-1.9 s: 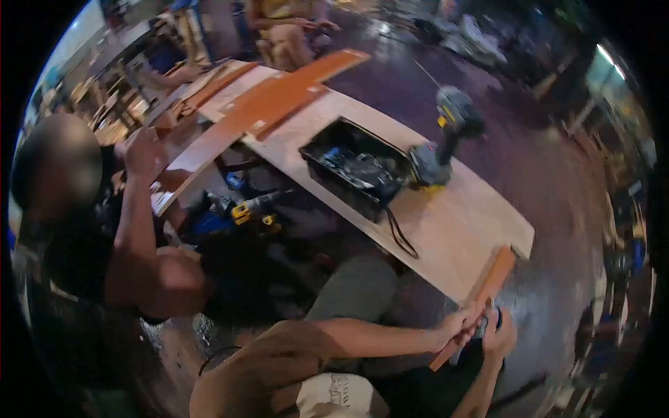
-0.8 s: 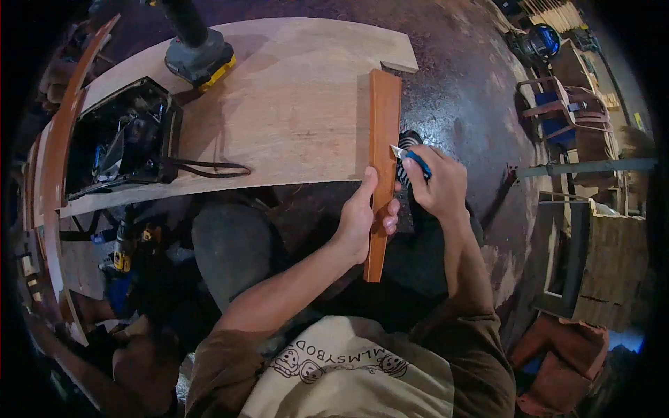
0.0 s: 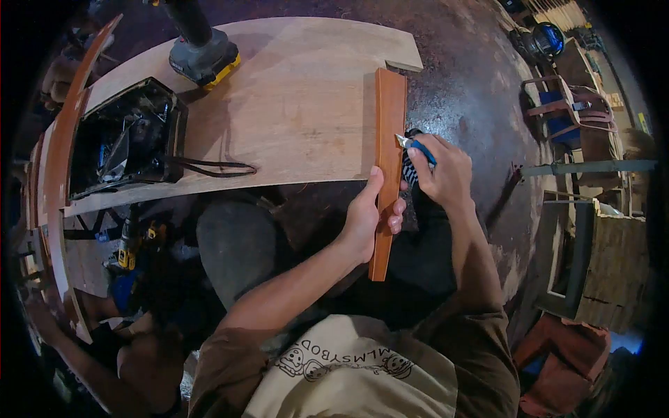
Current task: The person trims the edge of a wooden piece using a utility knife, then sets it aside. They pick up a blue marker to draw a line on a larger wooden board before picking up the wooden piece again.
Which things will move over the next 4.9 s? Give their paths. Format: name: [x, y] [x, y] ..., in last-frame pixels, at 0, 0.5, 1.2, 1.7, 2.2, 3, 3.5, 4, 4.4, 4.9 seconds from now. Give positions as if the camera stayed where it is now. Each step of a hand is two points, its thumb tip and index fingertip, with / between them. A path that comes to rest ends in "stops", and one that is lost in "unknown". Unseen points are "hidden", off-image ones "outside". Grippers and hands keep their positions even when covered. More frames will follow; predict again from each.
tapered orange-brown wooden piece: [389, 172] [389, 172] [389, 171] [397, 187] [385, 183] stops
blue utility knife: [420, 148] [420, 140] [421, 126] [460, 104] [427, 152] [423, 141] [423, 134] [424, 127] [425, 119] [425, 112]
left hand: [374, 163]/[403, 186] [374, 163]/[402, 186] [374, 163]/[402, 185] [378, 185]/[402, 210] [367, 169]/[398, 191] [369, 169]/[393, 199] [370, 170]/[394, 201] [371, 170]/[399, 185] stops
right hand: [415, 147]/[417, 140] [413, 140]/[418, 132] [413, 126]/[418, 118] [448, 92]/[452, 92] [422, 150]/[425, 142] [419, 139]/[420, 133] [416, 133]/[419, 127] [415, 126]/[419, 119] [417, 119]/[420, 112] [417, 112]/[420, 106]

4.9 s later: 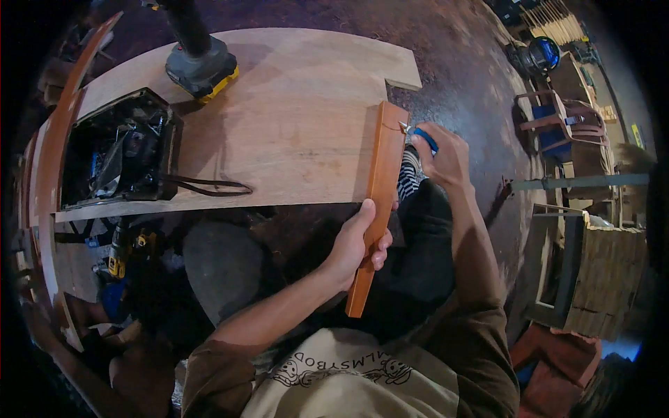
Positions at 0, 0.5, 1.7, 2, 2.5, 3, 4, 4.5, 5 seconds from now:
tapered orange-brown wooden piece: [380, 208] [380, 207] [381, 211] [389, 210] [375, 198] [389, 185] [380, 188] [338, 187] [374, 208]
blue utility knife: [423, 136] [425, 127] [438, 151] [451, 158] [436, 154] [439, 153] [433, 157] [392, 176] [436, 177]
left hand: [368, 195]/[394, 205] [368, 195]/[395, 205] [360, 210]/[393, 219] [369, 215]/[393, 230] [348, 213]/[384, 218] [376, 212]/[394, 216] [350, 235]/[376, 212] [316, 225]/[351, 217] [345, 251]/[381, 226]
right hand: [416, 136]/[419, 129] [417, 126]/[421, 121] [424, 121]/[419, 115] [439, 122]/[436, 97] [414, 124]/[412, 91] [423, 121]/[421, 113] [422, 128]/[419, 116] [359, 158]/[359, 140] [417, 142]/[414, 134]

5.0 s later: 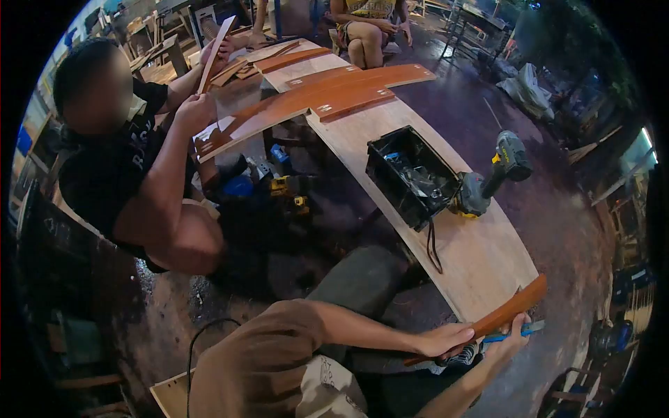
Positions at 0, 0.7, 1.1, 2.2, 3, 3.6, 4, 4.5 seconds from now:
tapered orange-brown wooden piece: [486, 324] [484, 306] [485, 313] [484, 316] [487, 298] [487, 325] [485, 312] [479, 324]
blue utility knife: [514, 332] [496, 327] [499, 332] [499, 328] [492, 327] [509, 336] [499, 329] [508, 334]
left hand: [473, 325]/[479, 336] [471, 305]/[475, 324] [471, 312]/[474, 331] [473, 317]/[475, 329] [475, 296]/[474, 319] [474, 323]/[465, 344] [474, 309]/[470, 332] [464, 321]/[466, 341]
right hand: [520, 312]/[520, 310] [497, 307]/[502, 299] [503, 307]/[505, 304] [513, 308]/[510, 304] [485, 309]/[494, 299] [517, 313]/[516, 314] [501, 309]/[504, 306] [523, 305]/[517, 312]

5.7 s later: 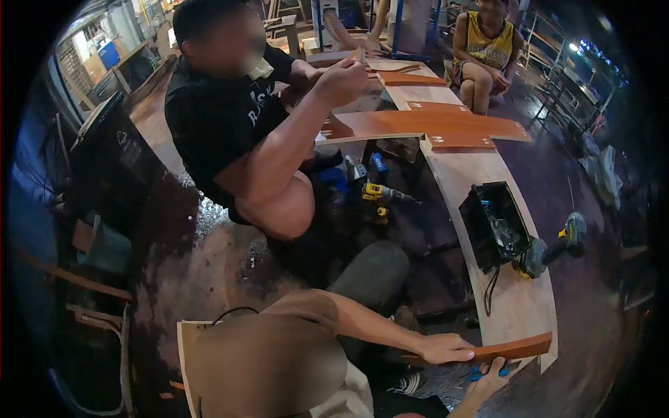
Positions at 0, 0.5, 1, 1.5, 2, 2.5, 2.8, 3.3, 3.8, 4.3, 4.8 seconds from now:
tapered orange-brown wooden piece: [486, 352] [493, 344] [467, 238] [457, 235] [432, 219] [467, 160] [474, 170] [461, 168] stops
blue utility knife: [493, 373] [495, 371] [365, 382] [375, 389] [431, 363] [433, 355] [428, 355] stops
left hand: [473, 353]/[475, 353] [482, 336]/[476, 358] [451, 230]/[468, 257] [446, 229]/[466, 250] [435, 216]/[457, 217] [462, 172]/[459, 156] [470, 169]/[473, 153] [439, 152]/[441, 149] [445, 143]/[442, 136] [443, 145]/[441, 138] [447, 155]/[447, 143]
right hand: [499, 354]/[519, 353] [502, 354]/[510, 347] [345, 389]/[337, 367] [359, 391]/[344, 376] [421, 357]/[420, 356] [423, 351]/[423, 348] stops

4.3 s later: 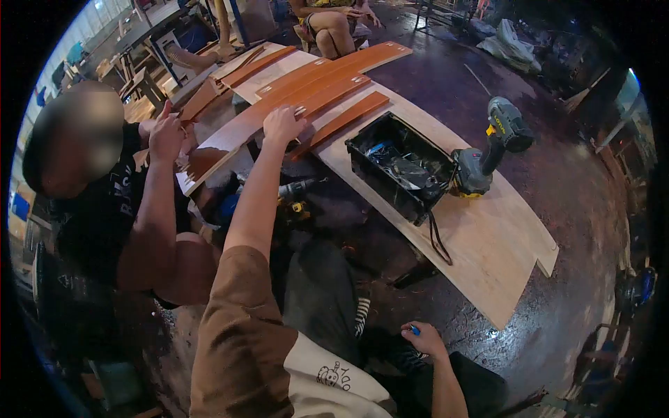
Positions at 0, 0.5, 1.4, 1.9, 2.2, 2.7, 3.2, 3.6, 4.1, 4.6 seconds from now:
left hand: [302, 115]/[297, 109] [310, 123]/[304, 111] [301, 117]/[292, 100] [333, 255]/[333, 243] [335, 247]/[335, 243] [272, 107]/[276, 106] [250, 77]/[249, 71] [260, 70]/[253, 66] [271, 48]/[268, 49] [306, 201]/[320, 210]
right hand: [405, 331]/[406, 326] [403, 331]/[404, 326] [404, 334]/[409, 327] [404, 340]/[407, 339] [401, 346]/[408, 344] [400, 344]/[411, 339] [404, 322]/[413, 322] [399, 302]/[407, 303] [403, 325]/[409, 323] [408, 341]/[412, 335]

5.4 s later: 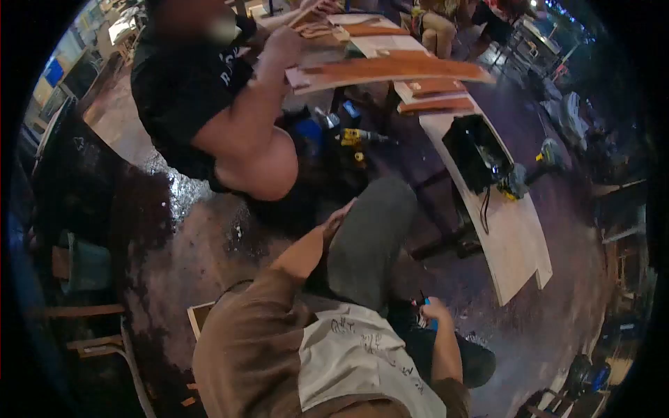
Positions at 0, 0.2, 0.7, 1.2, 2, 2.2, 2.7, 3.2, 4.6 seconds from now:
blue utility knife: [428, 306] [431, 297] [440, 281] [443, 286] [438, 285] stops
left hand: [362, 199]/[373, 212] [362, 197]/[373, 210] [460, 176]/[457, 187] [458, 252]/[444, 244] [554, 236]/[559, 235] [567, 230]/[605, 252] [589, 246]/[612, 260] [608, 260]/[618, 262] [512, 253]/[544, 283]
right hand: [419, 308]/[422, 308] [424, 300]/[428, 292] [441, 285]/[444, 275] [445, 288]/[445, 282] stops

